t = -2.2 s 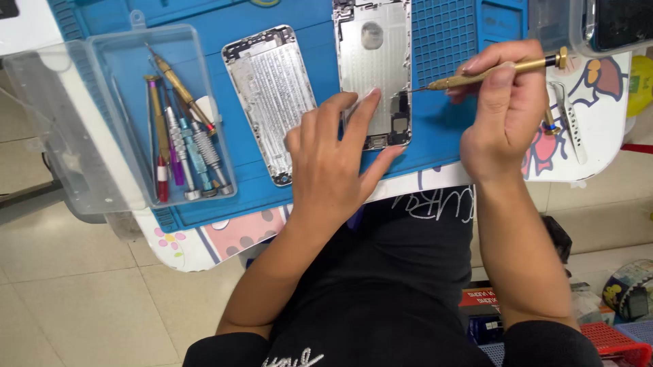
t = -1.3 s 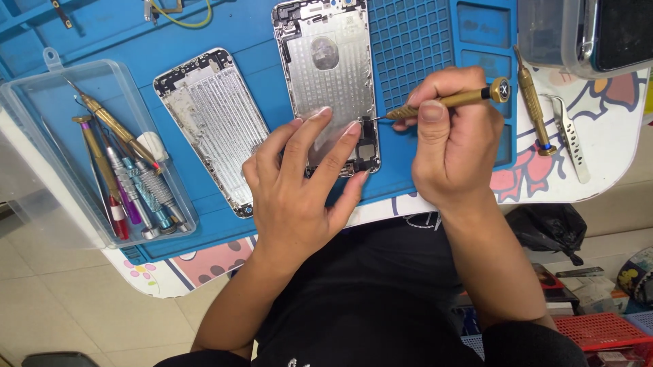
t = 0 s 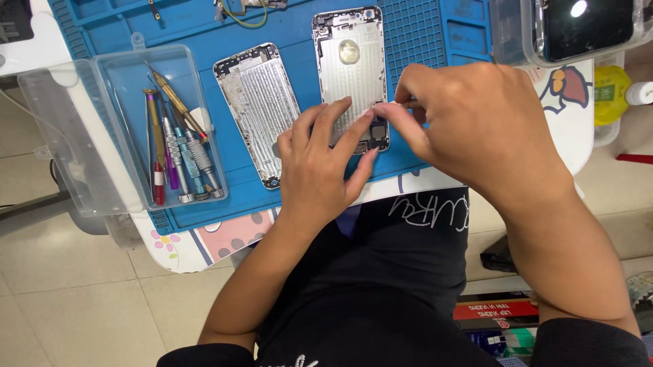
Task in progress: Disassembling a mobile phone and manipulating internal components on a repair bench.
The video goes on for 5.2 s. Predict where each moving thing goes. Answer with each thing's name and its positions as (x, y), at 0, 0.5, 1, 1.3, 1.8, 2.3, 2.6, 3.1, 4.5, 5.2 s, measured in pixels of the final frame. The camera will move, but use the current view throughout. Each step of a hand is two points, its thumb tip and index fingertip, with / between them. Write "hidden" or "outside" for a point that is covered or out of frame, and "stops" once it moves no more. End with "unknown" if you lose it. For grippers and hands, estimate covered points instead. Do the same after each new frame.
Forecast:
gold precision screwdriver with black-ringed cap: (410, 104) (404, 99) (396, 93) (398, 87) hidden hidden hidden (396, 90) (448, 103) (458, 118)
right hand: (380, 110)/(415, 102) (378, 97)/(391, 87) (374, 108)/(390, 80) (388, 93)/(389, 70) (389, 93)/(391, 75) (377, 93)/(379, 88) (370, 109)/(360, 81) (378, 102)/(370, 60) (417, 95)/(417, 97) (432, 109)/(435, 103)

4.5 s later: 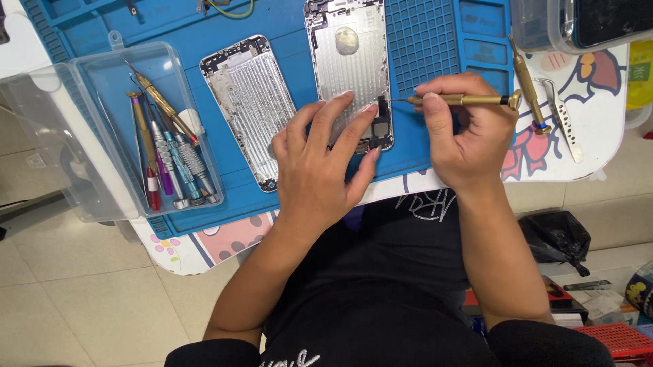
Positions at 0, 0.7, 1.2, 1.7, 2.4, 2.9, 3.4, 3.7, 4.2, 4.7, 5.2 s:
gold precision screwdriver with black-ringed cap: (461, 100) (472, 117) (442, 164) (439, 161) (446, 165) (451, 125) (437, 119) (437, 120) (420, 122) (408, 118) (395, 115)
right hand: (426, 91)/(426, 93) (443, 108)/(446, 101) (416, 149)/(424, 135) (415, 145)/(420, 137) (420, 149)/(427, 138) (430, 119)/(433, 113) (408, 112)/(417, 116) (409, 112)/(415, 113) (384, 124)/(412, 92) (385, 121)/(401, 107) (369, 118)/(367, 78)

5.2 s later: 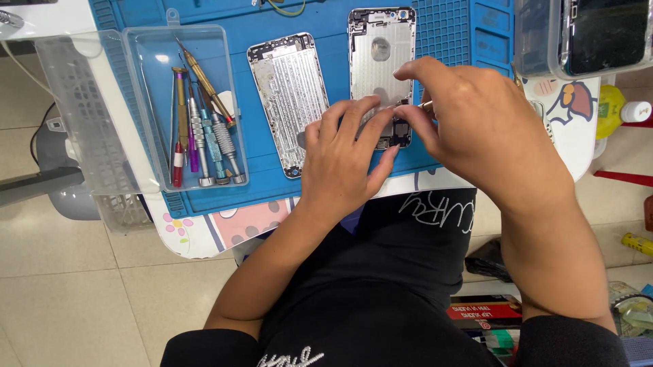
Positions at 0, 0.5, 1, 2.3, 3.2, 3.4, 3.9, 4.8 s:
gold precision screwdriver with black-ringed cap: (426, 106) (431, 112) (425, 111) (430, 119) (466, 137) (465, 141) (462, 141) (455, 143)
right hand: (403, 108)/(407, 73) (410, 119)/(420, 100) (403, 114)/(420, 105) (420, 126)/(410, 87) (456, 128)/(485, 123) (455, 130)/(481, 127) (451, 135)/(477, 127) (442, 135)/(469, 128)

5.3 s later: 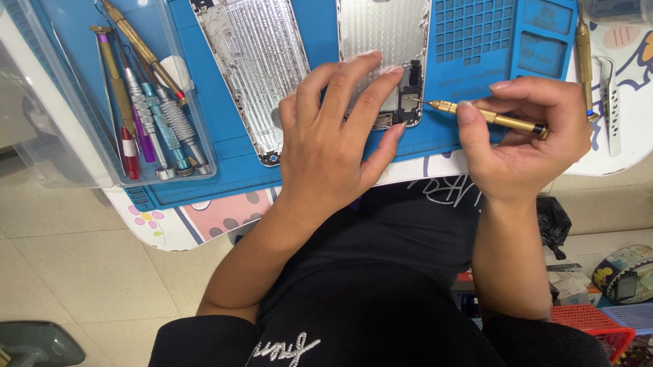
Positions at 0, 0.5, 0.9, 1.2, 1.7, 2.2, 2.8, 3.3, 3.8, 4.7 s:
gold precision screwdriver with black-ringed cap: (487, 115) (487, 115) (490, 115) (509, 115) (504, 123) (493, 127) (487, 126) (495, 115) (477, 135) hidden
left hand: (400, 128)/(395, 73) (400, 129)/(396, 74) (399, 128)/(397, 74) (401, 130)/(397, 75) (409, 142)/(397, 80) (409, 141)/(396, 77) (409, 143)/(399, 78) (408, 143)/(396, 83) (405, 138)/(394, 81) (404, 138)/(394, 83)
right hand: (471, 106)/(508, 94) (471, 108)/(509, 95) (475, 107)/(512, 94) (521, 119)/(538, 101) (487, 124)/(513, 110) (506, 141)/(496, 114) (495, 137)/(486, 107) (504, 125)/(495, 105) (455, 137)/(463, 120) (425, 134)/(426, 105)

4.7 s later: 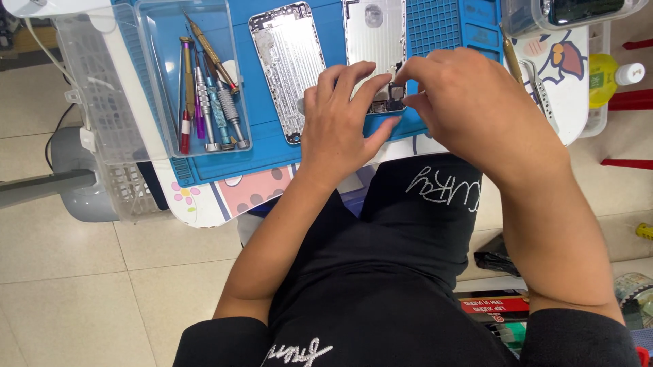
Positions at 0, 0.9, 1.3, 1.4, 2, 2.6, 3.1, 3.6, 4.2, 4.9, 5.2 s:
gold precision screwdriver with black-ringed cap: hidden hidden hidden hidden (443, 98) (458, 103) (454, 106) (454, 104) (478, 89) (475, 97) (482, 101)
right hand: (409, 97)/(407, 79) (405, 103)/(417, 88) (410, 99)/(413, 85) (416, 99)/(410, 81) (443, 106)/(429, 58) (453, 92)/(484, 71) (441, 104)/(482, 72) (440, 99)/(481, 70) (471, 93)/(510, 70) (476, 92)/(517, 65) (486, 101)/(523, 64)

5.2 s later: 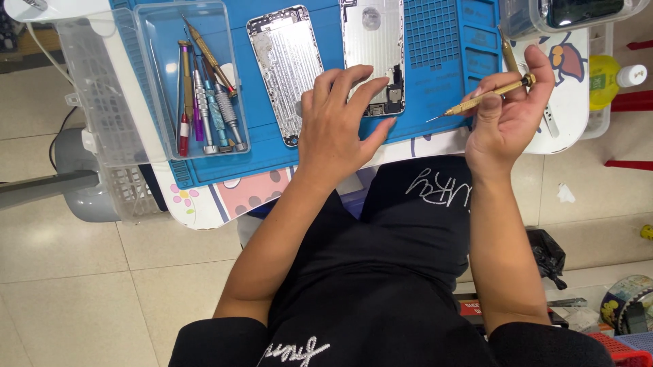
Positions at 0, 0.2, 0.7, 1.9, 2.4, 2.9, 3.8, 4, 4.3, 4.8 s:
gold precision screwdriver with black-ringed cap: (485, 98) (472, 96) (431, 91) (410, 83) hidden hidden (417, 82) (449, 82) (457, 93) (449, 110)
left hand: (390, 125)/(383, 82) (389, 123)/(383, 80) (388, 118)/(381, 75) (386, 116)/(379, 75) (383, 116)/(376, 73) (384, 116)/(376, 74) (386, 117)/(378, 73) stops
right hand: (489, 99)/(527, 61) (474, 98)/(512, 55) (435, 87)/(467, 57) (401, 82)/(417, 79) (385, 89)/(388, 80) (382, 91)/(387, 73) (415, 92)/(399, 65) (441, 87)/(447, 49) (451, 88)/(479, 68) (438, 104)/(474, 89)

